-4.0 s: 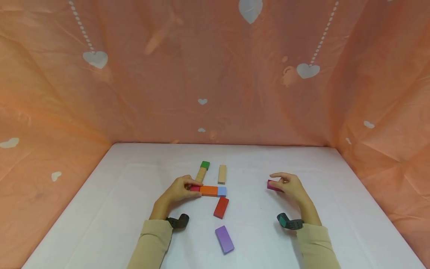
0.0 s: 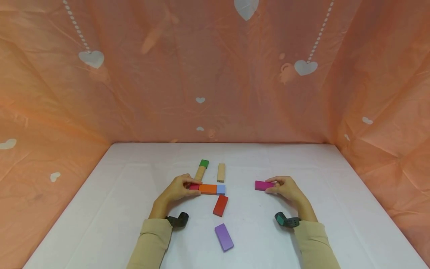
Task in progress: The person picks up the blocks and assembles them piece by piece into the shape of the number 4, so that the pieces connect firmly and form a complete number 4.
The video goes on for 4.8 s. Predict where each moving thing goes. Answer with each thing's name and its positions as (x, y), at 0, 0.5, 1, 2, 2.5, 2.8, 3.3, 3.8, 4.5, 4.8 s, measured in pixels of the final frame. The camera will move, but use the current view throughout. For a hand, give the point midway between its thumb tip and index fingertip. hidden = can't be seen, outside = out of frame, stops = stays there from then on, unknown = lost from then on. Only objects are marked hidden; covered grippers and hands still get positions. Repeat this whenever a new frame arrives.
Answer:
magenta rectangular block: (264, 186) (261, 187) (256, 187) (253, 188) (250, 189) (250, 189) (248, 189) (246, 190) stops
right hand: (263, 186) (260, 187) (256, 188) (253, 189) (250, 190) (249, 190) (247, 190) (245, 190) stops

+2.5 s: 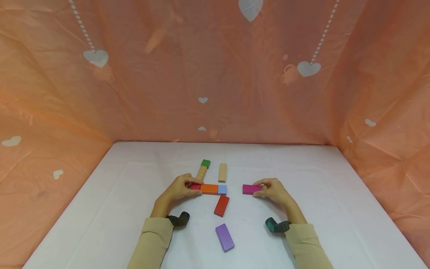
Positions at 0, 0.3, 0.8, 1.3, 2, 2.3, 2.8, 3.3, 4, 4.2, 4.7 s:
magenta rectangular block: (252, 190) (251, 190) (250, 190) (248, 190) (245, 191) (245, 191) (244, 191) (242, 191) stops
right hand: (251, 190) (251, 190) (249, 191) (247, 191) (245, 191) (244, 192) (242, 191) (241, 191) stops

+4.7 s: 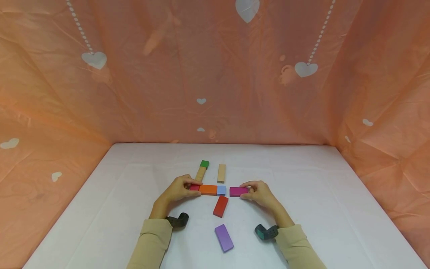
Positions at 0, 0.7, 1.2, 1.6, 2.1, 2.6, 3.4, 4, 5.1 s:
right hand: (238, 193) (237, 192) (242, 192) (242, 192) (240, 192) (239, 192) (239, 191) (239, 191) (231, 175)

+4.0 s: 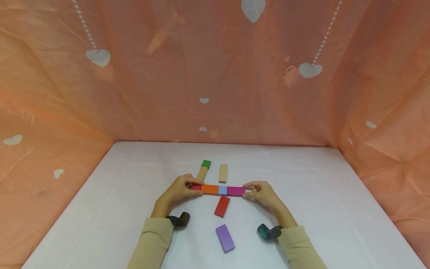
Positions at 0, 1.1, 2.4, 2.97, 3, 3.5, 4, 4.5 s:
right hand: (241, 191) (233, 175) (223, 167) (223, 169) stops

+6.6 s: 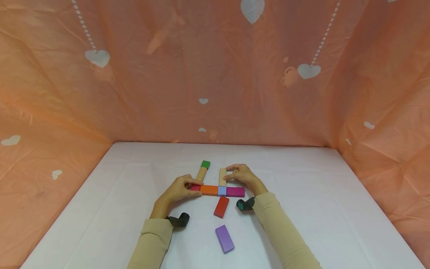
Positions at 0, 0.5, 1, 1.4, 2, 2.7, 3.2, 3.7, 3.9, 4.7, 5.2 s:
right hand: (222, 174) (222, 174) (222, 174) (224, 170) (228, 173) (228, 184) (227, 192) (223, 199) (222, 201) (218, 208) (217, 210)

